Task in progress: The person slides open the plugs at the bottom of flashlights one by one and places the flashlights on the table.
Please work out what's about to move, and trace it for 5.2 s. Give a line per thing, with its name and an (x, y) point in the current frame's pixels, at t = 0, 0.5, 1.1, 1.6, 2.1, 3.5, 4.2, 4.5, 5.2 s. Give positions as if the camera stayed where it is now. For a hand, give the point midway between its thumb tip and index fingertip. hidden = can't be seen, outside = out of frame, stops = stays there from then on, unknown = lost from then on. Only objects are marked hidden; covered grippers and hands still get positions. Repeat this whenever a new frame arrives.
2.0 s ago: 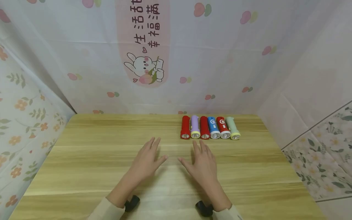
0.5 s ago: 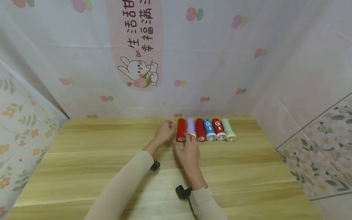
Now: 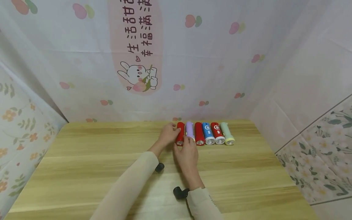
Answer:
red flashlight: (180, 133) (180, 132) (181, 132) (180, 132) (179, 130) (170, 143) (164, 150) (166, 150) (170, 148)
left hand: (180, 127) (181, 129) (182, 134) (181, 134) (180, 130) (171, 141) (166, 136) (170, 138) (174, 142)
right hand: (181, 141) (181, 140) (181, 141) (180, 140) (179, 137) (170, 149) (166, 156) (165, 154) (168, 154)

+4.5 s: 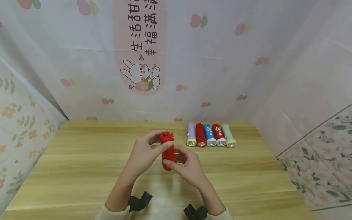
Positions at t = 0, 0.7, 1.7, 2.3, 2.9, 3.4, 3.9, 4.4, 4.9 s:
red flashlight: (168, 151) (172, 149) (174, 153) (176, 152) (179, 148) (179, 148) (180, 149) (178, 149) (176, 150)
right hand: (167, 155) (170, 155) (173, 156) (175, 155) (179, 150) (180, 149) (180, 150) (179, 151) (178, 153)

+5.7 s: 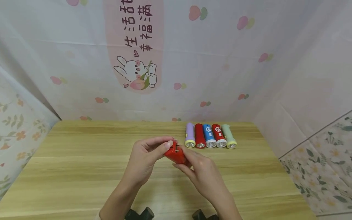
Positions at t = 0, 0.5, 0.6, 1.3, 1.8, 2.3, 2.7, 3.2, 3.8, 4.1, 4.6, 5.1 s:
red flashlight: (175, 153) (176, 154) (176, 155) (175, 155) (175, 156) (174, 157) (171, 156) (174, 155) (161, 168) (156, 171) (153, 171) (152, 170)
left hand: (174, 142) (175, 143) (175, 143) (175, 144) (175, 145) (174, 143) (170, 141) (177, 145) (168, 151) (162, 154) (156, 156) (155, 157)
right hand: (177, 158) (177, 158) (177, 158) (177, 159) (176, 160) (174, 160) (171, 159) (173, 162) (159, 173) (154, 176) stops

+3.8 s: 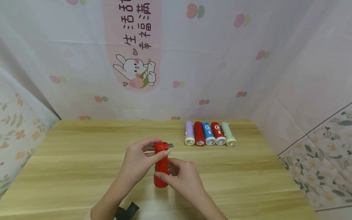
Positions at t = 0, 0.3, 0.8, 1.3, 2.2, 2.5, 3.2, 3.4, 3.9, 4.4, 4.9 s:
red flashlight: (161, 164) (155, 171) (151, 173) (150, 172) (149, 174) (151, 174) (152, 172) (152, 172) (154, 174) (155, 174) (156, 181)
left hand: (167, 148) (162, 151) (156, 153) (155, 155) (155, 160) (155, 161) (156, 158) (156, 158) (156, 159) (154, 162) (155, 143)
right hand: (159, 169) (154, 173) (152, 173) (152, 173) (152, 174) (152, 173) (152, 172) (152, 172) (153, 171) (163, 169) (176, 164)

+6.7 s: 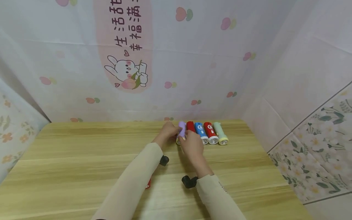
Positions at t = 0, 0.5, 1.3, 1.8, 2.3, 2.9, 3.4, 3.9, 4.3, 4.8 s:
purple flashlight with yellow rim: (181, 131) (182, 132) (180, 131) (180, 127) (178, 136) (171, 145) (167, 150) (168, 153) stops
left hand: (181, 131) (182, 133) (180, 128) (182, 126) (180, 132) (172, 134) (172, 143) (170, 143) stops
right hand: (184, 136) (182, 140) (179, 140) (181, 133) (177, 141) (171, 153) (164, 158) (164, 163) stops

